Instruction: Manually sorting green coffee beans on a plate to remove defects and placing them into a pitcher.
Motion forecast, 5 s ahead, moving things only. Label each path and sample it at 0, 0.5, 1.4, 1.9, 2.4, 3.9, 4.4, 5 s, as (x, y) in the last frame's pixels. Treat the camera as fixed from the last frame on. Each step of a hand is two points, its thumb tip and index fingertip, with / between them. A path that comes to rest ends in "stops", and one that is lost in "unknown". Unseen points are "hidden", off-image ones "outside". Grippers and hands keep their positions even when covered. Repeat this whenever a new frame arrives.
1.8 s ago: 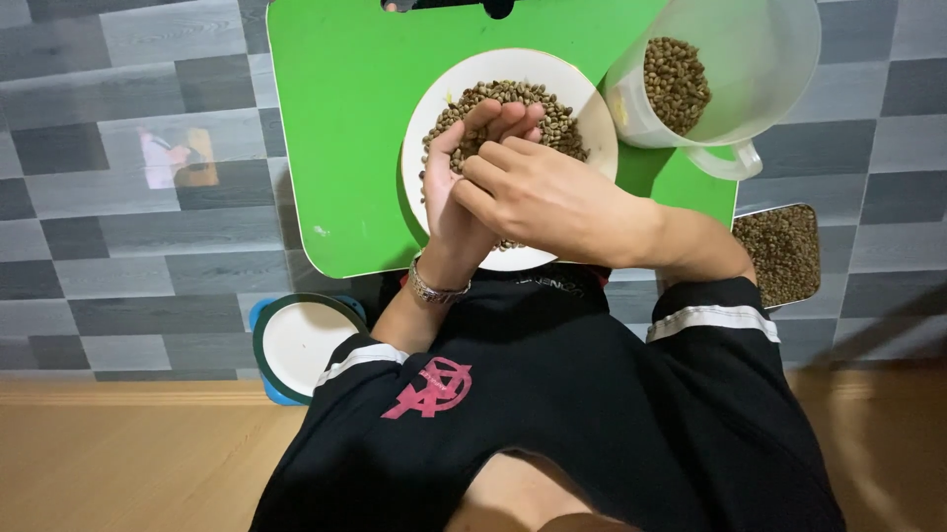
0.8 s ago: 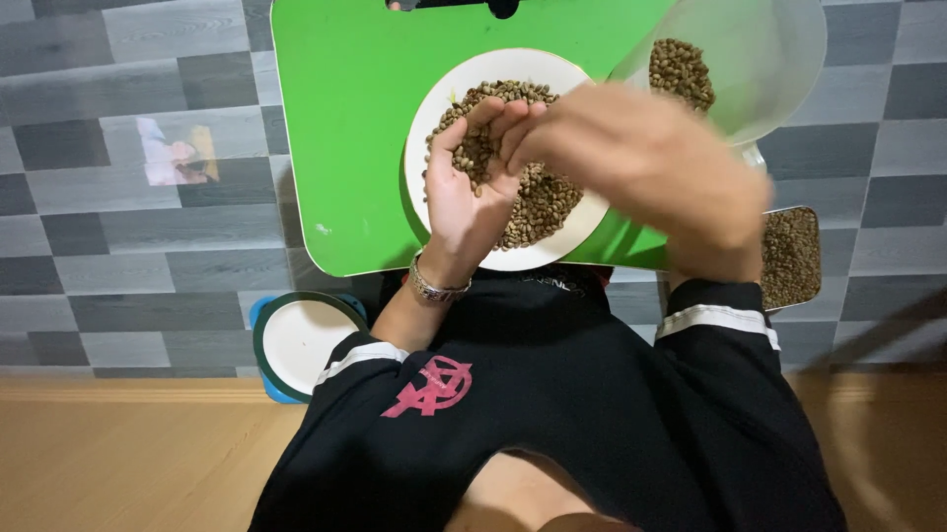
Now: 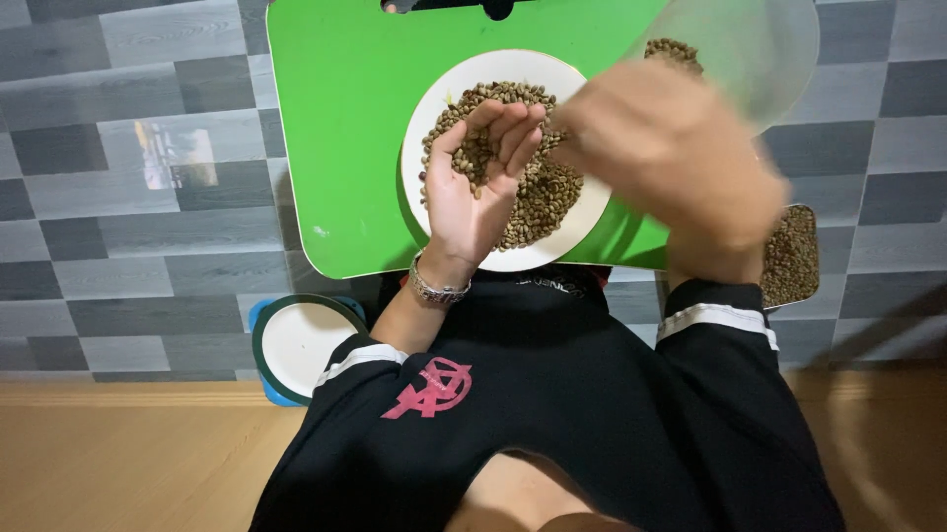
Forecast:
right hand: (553, 134)/(568, 112) (493, 186)/(488, 177) (484, 190)/(478, 182) (482, 179)/(482, 184) (646, 53)/(655, 59) (482, 195)/(478, 187) (495, 202)/(483, 190) (749, 12)/(750, 21)

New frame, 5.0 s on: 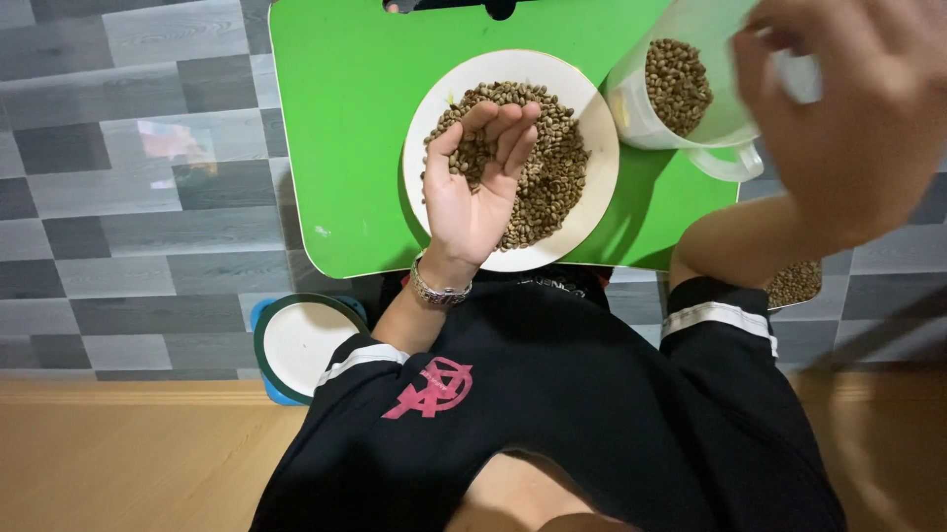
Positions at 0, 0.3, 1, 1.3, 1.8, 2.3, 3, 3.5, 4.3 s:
left hand: (458, 127)/(491, 108) (462, 128)/(493, 109) (449, 121)/(505, 101) (442, 124)/(503, 103) (444, 121)/(502, 101) (449, 121)/(497, 98) (404, 99)/(448, 54) (427, 106)/(463, 93) (481, 150)/(517, 134)
right hand: (757, 14)/(758, 23) (804, 12)/(848, 4) (471, 177)/(475, 151) (472, 180)/(460, 164) (475, 184)/(459, 166) (481, 188)/(471, 173) (449, 160)/(417, 128) (452, 168)/(422, 147) (481, 197)/(464, 158)

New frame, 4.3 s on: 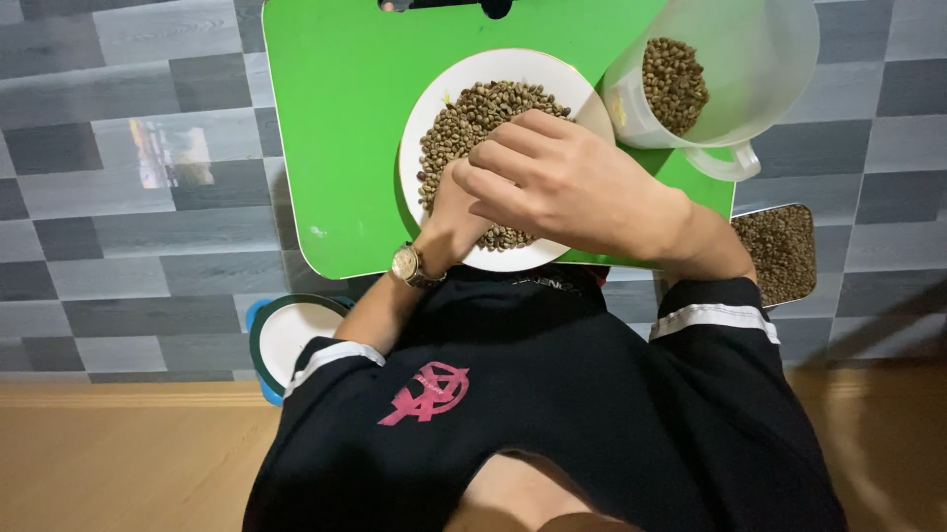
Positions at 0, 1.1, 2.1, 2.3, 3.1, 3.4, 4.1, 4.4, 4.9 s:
left hand: (475, 150)/(512, 134) (526, 197)/(526, 163) (492, 175)/(500, 152) (499, 173)/(502, 153) (503, 173)/(506, 158) (503, 171)/(505, 159) (502, 174)/(507, 162) (502, 176)/(507, 161) (493, 176)/(504, 173)
right hand: (476, 198)/(458, 160) (506, 174)/(473, 146) (525, 169)/(516, 156) (519, 169)/(521, 163) (521, 170)/(513, 161) (521, 169)/(514, 162) (711, 68)/(711, 65) (682, 88)/(700, 83) (501, 185)/(492, 172)

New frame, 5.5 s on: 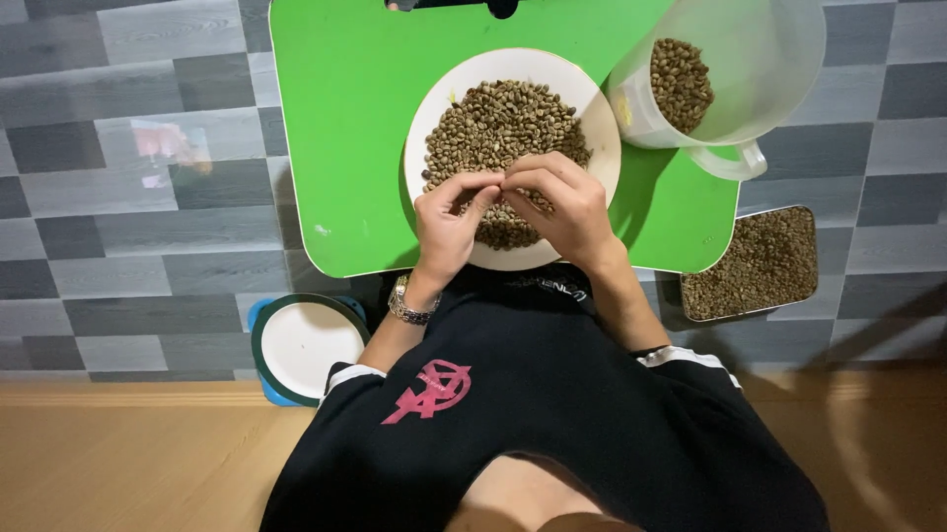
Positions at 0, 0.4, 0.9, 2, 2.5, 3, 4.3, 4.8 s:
single green coffee bean: (502, 183) (517, 184) (738, 75) hidden hidden hidden hidden hidden
left hand: (499, 186)/(505, 178) (491, 187)/(501, 172) (502, 193)/(497, 188) (497, 190)/(503, 169) (507, 195)/(502, 170) (501, 188)/(501, 176) (500, 193)/(506, 195) (496, 195)/(504, 209)
right hand: (506, 184)/(504, 183) (522, 175)/(520, 179) (744, 59)/(750, 63) (511, 182)/(509, 178) (643, 127)/(648, 113) (724, 70)/(733, 72) (506, 194)/(502, 191) (509, 200)/(510, 198)

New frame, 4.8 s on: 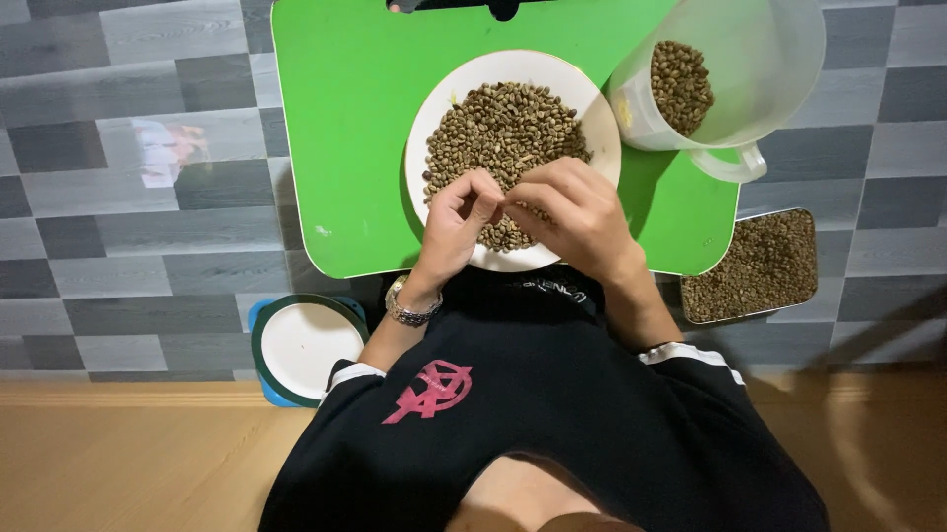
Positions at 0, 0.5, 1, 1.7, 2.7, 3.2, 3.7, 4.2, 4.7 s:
single green coffee bean: (505, 202) (695, 100) hidden hidden hidden hidden hidden hidden hidden
left hand: (497, 194)/(505, 208) (495, 194)/(496, 212) (517, 207)/(513, 199) (506, 196)/(500, 179) (480, 180)/(480, 172) (488, 174)/(483, 175) (503, 187)/(506, 187) (499, 200)/(498, 210) (504, 209)/(501, 193)
right hand: (510, 198)/(511, 196) (699, 86)/(704, 96) (603, 133)/(605, 133) (514, 182)/(508, 186) (745, 63)/(769, 60) (527, 181)/(531, 166) (503, 189)/(503, 183) (501, 198)/(501, 198) (690, 93)/(696, 105)

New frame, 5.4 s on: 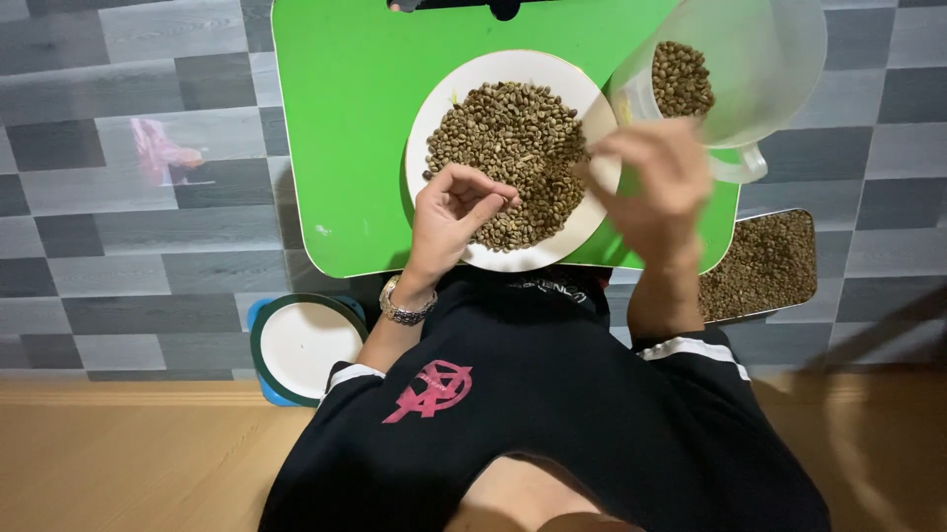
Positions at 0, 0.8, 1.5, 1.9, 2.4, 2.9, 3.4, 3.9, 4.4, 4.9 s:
single green coffee bean: (509, 199) (498, 193) (736, 93) hidden hidden hidden hidden hidden hidden hidden
left hand: (503, 198)/(494, 184) (501, 201)/(498, 180) (488, 196)/(489, 173) (490, 190)/(489, 180) (498, 189)/(493, 187) (506, 197)/(511, 195) (503, 201)/(516, 201) (507, 210)/(524, 204) (511, 218)/(512, 215) (508, 216)/(517, 203)
right hand: (583, 151)/(595, 146) (506, 190)/(506, 192) (734, 75)/(745, 87) (759, 66)/(779, 71) (544, 197)/(549, 188) (522, 188)/(499, 189) (519, 188)/(506, 195) (515, 198)/(509, 195) (680, 117)/(682, 133) (675, 124)/(683, 138)

